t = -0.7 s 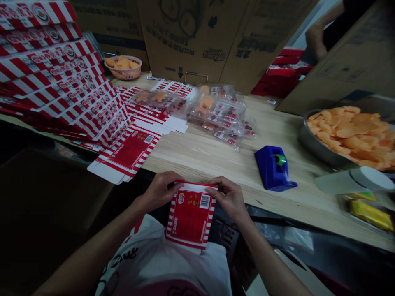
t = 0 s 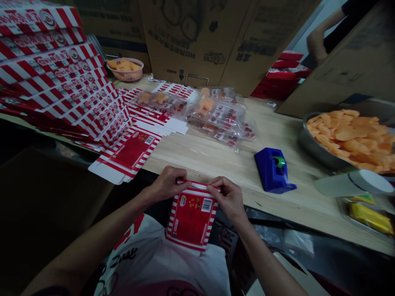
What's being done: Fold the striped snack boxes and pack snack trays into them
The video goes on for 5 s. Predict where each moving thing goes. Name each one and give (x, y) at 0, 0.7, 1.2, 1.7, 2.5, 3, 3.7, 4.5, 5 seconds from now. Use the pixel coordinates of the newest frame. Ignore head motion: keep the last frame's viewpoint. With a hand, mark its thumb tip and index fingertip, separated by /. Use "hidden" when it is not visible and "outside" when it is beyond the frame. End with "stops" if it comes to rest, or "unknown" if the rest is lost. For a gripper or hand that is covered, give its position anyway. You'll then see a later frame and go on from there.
red and white striped snack box: (192, 217) (191, 211) (172, 198) (170, 205) (167, 226) (184, 168) (186, 168) (177, 165) (187, 169)
clear wrapped snack tray: (216, 111) (216, 111) (216, 111) (216, 111) (216, 111) (216, 111) (215, 117) (227, 167) (221, 168)
left hand: (188, 182)/(182, 188) (188, 184)/(186, 179) (195, 170)/(192, 168) (199, 174)/(194, 174) (203, 200)/(199, 199) (155, 152)/(150, 151) (182, 188)/(197, 155) (181, 183)/(186, 151) (192, 189)/(197, 157)
right hand: (207, 186)/(211, 190) (231, 193)/(233, 180) (287, 177)/(284, 180) (286, 192)/(287, 198) (197, 215)/(194, 198) (221, 129)/(220, 137) (215, 99)/(211, 100) (203, 161)/(195, 161) (238, 160)/(229, 160)

